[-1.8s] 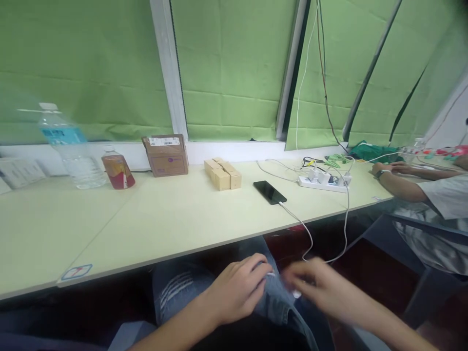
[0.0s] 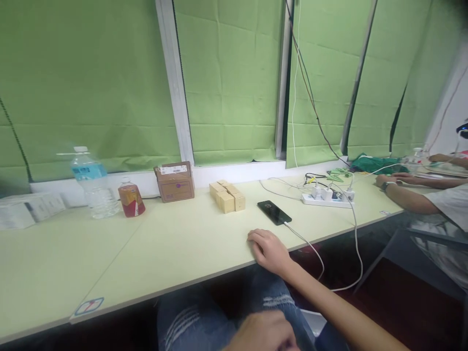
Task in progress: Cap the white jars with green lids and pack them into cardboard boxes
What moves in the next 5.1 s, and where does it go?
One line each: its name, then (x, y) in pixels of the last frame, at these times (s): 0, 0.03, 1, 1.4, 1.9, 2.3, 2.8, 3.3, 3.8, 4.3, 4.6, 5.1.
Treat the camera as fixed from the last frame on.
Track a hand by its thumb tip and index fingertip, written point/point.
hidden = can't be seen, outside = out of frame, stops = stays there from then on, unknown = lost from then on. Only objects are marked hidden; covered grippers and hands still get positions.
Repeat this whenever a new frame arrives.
small tan cardboard box: hidden hidden (211, 215) (208, 211) (224, 214) (234, 211) stops
right hand: (255, 243)/(247, 244) (255, 243)/(247, 244) (237, 237)/(231, 225) (208, 218)/(203, 201) (222, 220)/(220, 211) (230, 219)/(230, 208) (228, 220)/(228, 209) (228, 218)/(228, 205) (229, 218)/(227, 205) (226, 219)/(227, 205) stops

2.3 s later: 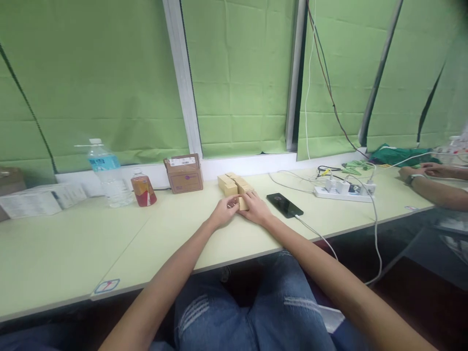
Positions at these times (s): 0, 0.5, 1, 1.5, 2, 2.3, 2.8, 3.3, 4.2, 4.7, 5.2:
left hand: (240, 205)/(242, 196) (237, 209)/(241, 197) (239, 202)/(241, 195) (238, 203)/(241, 202) (239, 198)/(242, 199) (235, 197)/(239, 202) (235, 198)/(233, 194) (232, 202)/(237, 201) (236, 210)/(241, 207) (236, 208)/(239, 208) (234, 200)/(232, 203)

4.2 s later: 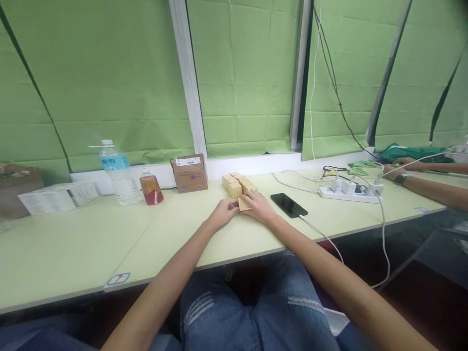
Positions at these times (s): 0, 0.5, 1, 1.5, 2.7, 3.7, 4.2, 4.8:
small white jar: hidden hidden hidden (230, 202) (227, 203) (240, 200) stops
left hand: (240, 209)/(244, 206) (240, 207)/(243, 207) (238, 199)/(236, 202) (221, 191)/(222, 194) (222, 192)/(223, 197) (238, 196)/(240, 194) stops

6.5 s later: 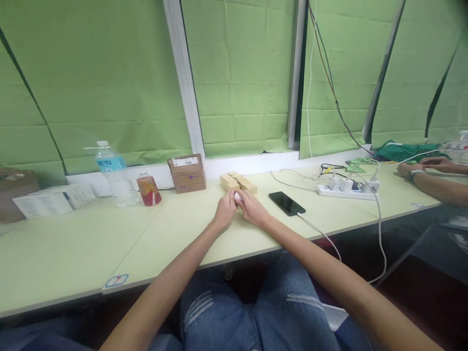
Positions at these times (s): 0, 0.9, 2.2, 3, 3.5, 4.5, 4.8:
small white jar: (238, 198) (238, 198) (241, 199) (240, 195) (225, 200) (227, 206) (226, 209)
green jar lid: hidden hidden (235, 196) (232, 193) (212, 189) (221, 195) (225, 193)
left hand: (233, 192)/(239, 197) (234, 190)/(239, 197) (242, 193)/(241, 200) (234, 188)/(232, 190) (219, 186)/(212, 186) (228, 192)/(213, 189) (230, 192)/(215, 190)
right hand: (239, 201)/(232, 193) (239, 201)/(233, 192) (238, 202)/(236, 196) (238, 200)/(235, 189) (225, 203)/(221, 196) (226, 204)/(223, 198) (230, 197)/(228, 187)

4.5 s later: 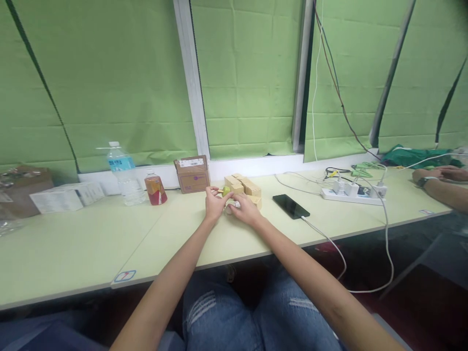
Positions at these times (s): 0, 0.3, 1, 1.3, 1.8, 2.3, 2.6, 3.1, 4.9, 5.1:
green jar lid: (225, 196) (229, 194) (237, 195) (237, 195) (236, 198) (235, 199) (235, 200) (237, 197) stops
left hand: (233, 193)/(217, 190) (235, 194)/(220, 191) (235, 190)/(232, 192) (236, 193)/(233, 193) (236, 193)/(231, 199) (236, 194)/(233, 197) (236, 194)/(232, 199) (236, 195)/(234, 200) (238, 194)/(239, 193) (233, 191)/(234, 188)
right hand: (230, 205)/(227, 199) (234, 198)/(232, 188) (236, 200)/(232, 186) (238, 201)/(232, 187) stops

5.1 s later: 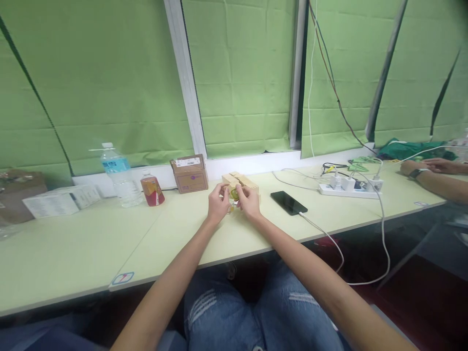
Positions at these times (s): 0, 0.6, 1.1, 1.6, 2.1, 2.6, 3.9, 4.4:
small tan cardboard box: (256, 200) (256, 200) (246, 198) (242, 199) (240, 187) (238, 186) (249, 183) (249, 184)
green jar lid: (233, 194) (228, 196) (207, 204) stops
left hand: (230, 190)/(231, 187) (228, 191)/(229, 193) (204, 204)/(203, 204) (201, 196)/(202, 192) (212, 189)/(212, 188) (236, 199)/(234, 182) (232, 191)/(232, 186) (233, 192)/(232, 187)
right hand: (237, 184)/(235, 192) (228, 191)/(227, 195) (242, 196)/(239, 196) (241, 201)/(243, 196) (241, 187)/(247, 179) (239, 185)/(240, 181) stops

